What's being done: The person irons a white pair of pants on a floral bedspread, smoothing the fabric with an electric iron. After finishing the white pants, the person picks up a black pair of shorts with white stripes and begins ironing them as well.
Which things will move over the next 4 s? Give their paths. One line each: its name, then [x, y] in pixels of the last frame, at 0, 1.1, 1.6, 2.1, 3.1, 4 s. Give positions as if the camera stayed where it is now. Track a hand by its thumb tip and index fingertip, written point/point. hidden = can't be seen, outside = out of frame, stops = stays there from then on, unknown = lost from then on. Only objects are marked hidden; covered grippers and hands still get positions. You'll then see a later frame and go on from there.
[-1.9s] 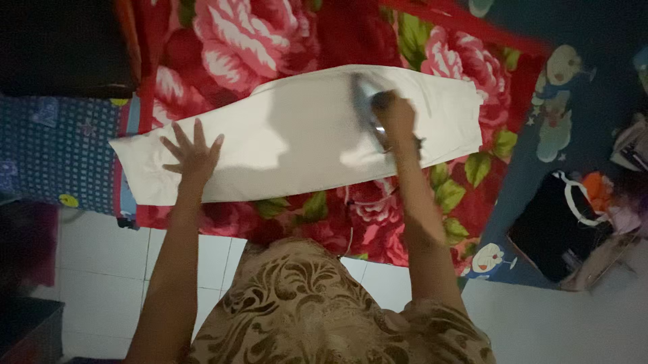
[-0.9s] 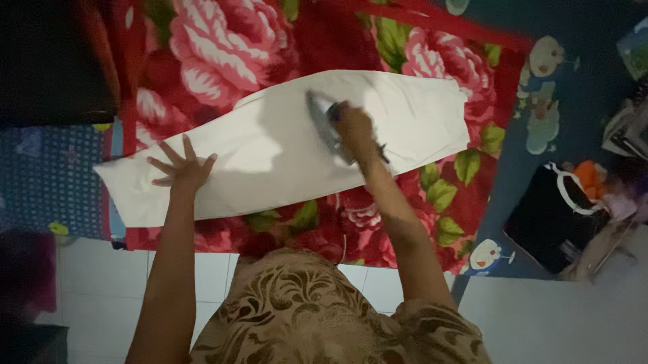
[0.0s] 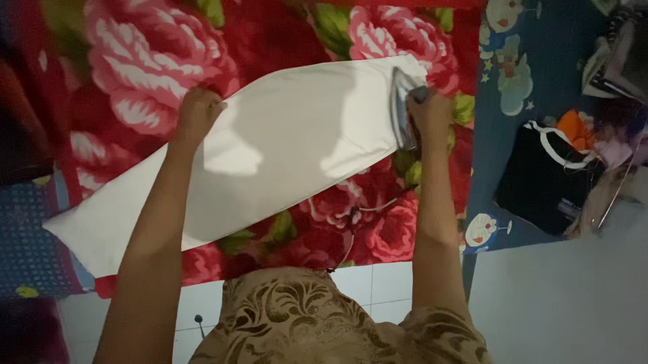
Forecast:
white pants: [261, 157] [263, 152] [258, 145] [253, 149] [248, 147] [238, 151]
electric iron: [407, 106] [370, 115] [408, 108] [365, 118] [317, 135] [260, 176]
left hand: [225, 106]/[219, 102] [226, 96]/[216, 100] [192, 108]/[176, 105] [272, 199]/[273, 181] [144, 230]/[155, 225] [100, 226]/[109, 211]
right hand: [408, 97]/[423, 96] [363, 123]/[371, 97] [406, 103]/[421, 93] [359, 123]/[371, 103] [320, 135]/[330, 120] [277, 168]/[289, 155]

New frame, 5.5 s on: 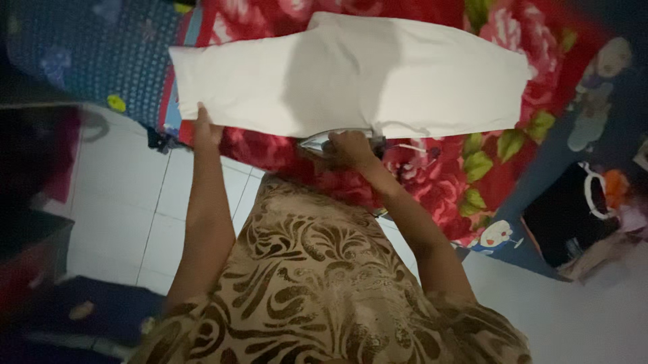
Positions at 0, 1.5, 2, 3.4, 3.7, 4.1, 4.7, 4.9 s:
white pants: [344, 81] [356, 83] [449, 67] [412, 84] [401, 111] [445, 59] [371, 74] [358, 92]
electric iron: [339, 147] [507, 177] [512, 162] stops
left hand: [196, 96]/[209, 87] [185, 86]/[187, 72] [459, 105]/[466, 75] [346, 89]/[312, 48] [328, 63]/[329, 35] outside [293, 129]/[313, 122] [290, 156]/[300, 148]
right hand: [326, 149]/[334, 141] [508, 163]/[520, 169] [431, 93]/[453, 79] [423, 129]/[418, 114] [493, 116]/[476, 110] [562, 50]/[536, 43] [395, 150]/[385, 146] [385, 177]/[372, 163]

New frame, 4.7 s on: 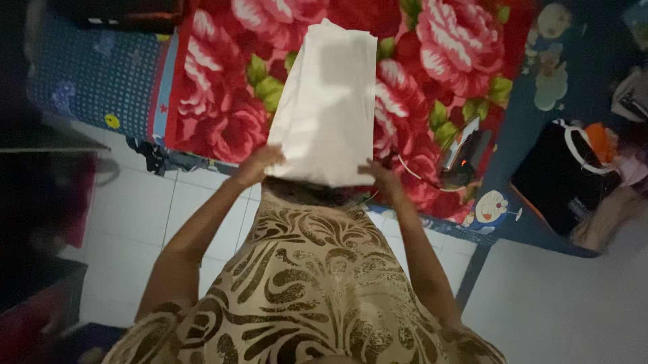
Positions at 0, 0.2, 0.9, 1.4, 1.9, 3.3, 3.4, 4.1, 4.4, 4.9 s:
white pants: [326, 106] [320, 122] [329, 84] [329, 83] [320, 113] [129, 1] [131, 0] outside stops
black long-sleeve shirt with white stripes: [562, 177] [562, 177] [562, 177] [562, 177] [562, 177] [562, 177] [562, 177] [562, 177] [562, 177] [622, 151]
left hand: [269, 167]/[285, 157] [271, 192]/[278, 183] [299, 101]/[290, 74] [285, 123]/[276, 123] [288, 139]/[292, 136] [153, 69]/[145, 71] [152, 75]/[146, 78] [284, 183]/[269, 157] [306, 174]/[291, 140] [309, 173]/[320, 133]
right hand: [370, 170]/[360, 168] [368, 198]/[353, 187] [362, 104]/[381, 91] [356, 133]/[366, 127] [345, 155]/[350, 150] [256, 64]/[257, 40] [257, 66]/[259, 43] [306, 178]/[300, 167] [363, 162]/[363, 156] [534, 169]/[521, 158]

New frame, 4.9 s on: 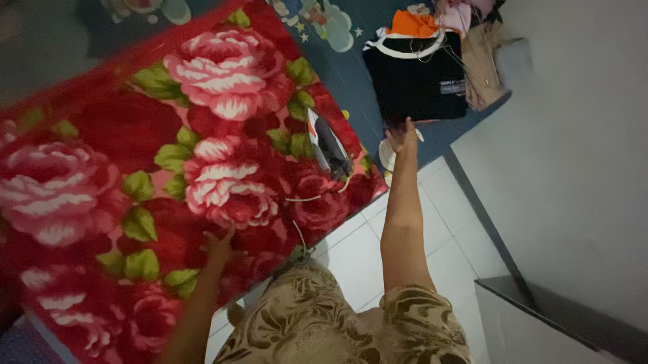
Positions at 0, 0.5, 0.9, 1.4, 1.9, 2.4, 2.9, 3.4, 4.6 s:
black long-sleeve shirt with white stripes: [415, 79] [470, 82] [473, 48] [47, 277] [134, 299] [117, 309] outside [80, 363] [120, 290]
orange shirt: [413, 24] [466, 68] [421, 81] [147, 257] [134, 277] [132, 286] [125, 309] [117, 336] outside
left hand: [252, 253]/[235, 216] [256, 248]/[246, 208] [254, 236]/[241, 208] [103, 255]/[150, 222] [171, 284]/[157, 275] [159, 297]/[186, 275] [165, 284]/[198, 261] [153, 319]/[171, 283] [59, 361]/[57, 352]
right hand: [410, 109]/[398, 107] [504, 78]/[493, 74] [513, 54]/[512, 38] [222, 154]/[211, 139] [253, 239]/[262, 232] [236, 224]/[238, 218] [205, 280]/[206, 249] [221, 244]/[220, 249] [257, 216]/[246, 197]

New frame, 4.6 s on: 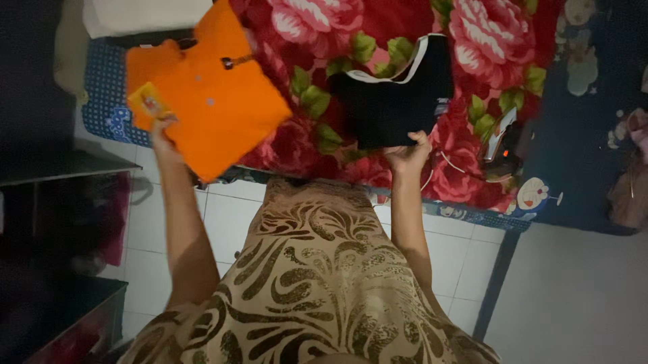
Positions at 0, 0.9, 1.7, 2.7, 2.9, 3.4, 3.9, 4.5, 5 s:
black long-sleeve shirt with white stripes: [397, 99] [376, 98] [353, 100] [277, 57] [247, 77] [229, 80] [250, 108] [233, 79] [241, 76]
orange shirt: [206, 99] [146, 125] stops
left hand: [168, 121]/[169, 113] [178, 103]/[194, 85] [360, 131]/[361, 119] [130, 33]/outside [83, 38]/[75, 10] [36, 43]/[36, 27] [57, 32]/[58, 20] [290, 84]/[283, 60] [314, 122]/[312, 83]
right hand: [410, 136]/[408, 113] [393, 143]/[384, 125] [376, 146]/[414, 91] [459, 101]/[461, 87] [456, 80]/[464, 69] [462, 92]/[466, 85] [463, 112]/[480, 108] [422, 103]/[434, 99] [449, 56]/[456, 60]

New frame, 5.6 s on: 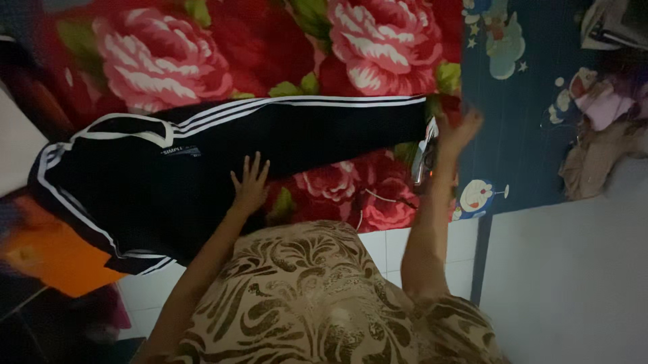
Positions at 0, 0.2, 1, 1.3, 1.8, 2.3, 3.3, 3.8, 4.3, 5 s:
electric iron: [426, 157] [424, 158] [321, 145] [290, 112] [290, 153] [260, 141] [280, 119] [280, 155] [219, 127] [383, 132]
left hand: [267, 189]/[268, 162] [247, 168]/[241, 147] [216, 125]/[206, 104] [228, 156]/[215, 136] [194, 133]/[173, 107] [184, 96]/[171, 89] [221, 160]/[191, 138] [221, 158]/[188, 136] [223, 161]/[191, 138] [279, 161]/[264, 137]
right hand: [442, 114]/[467, 104] [424, 153]/[447, 146] [322, 147]/[318, 139] [284, 108]/[292, 101] [294, 157]/[300, 147] [267, 138]/[275, 132] [296, 107]/[299, 104] [296, 155]/[306, 144] [221, 124]/[225, 115] [378, 125]/[391, 124]

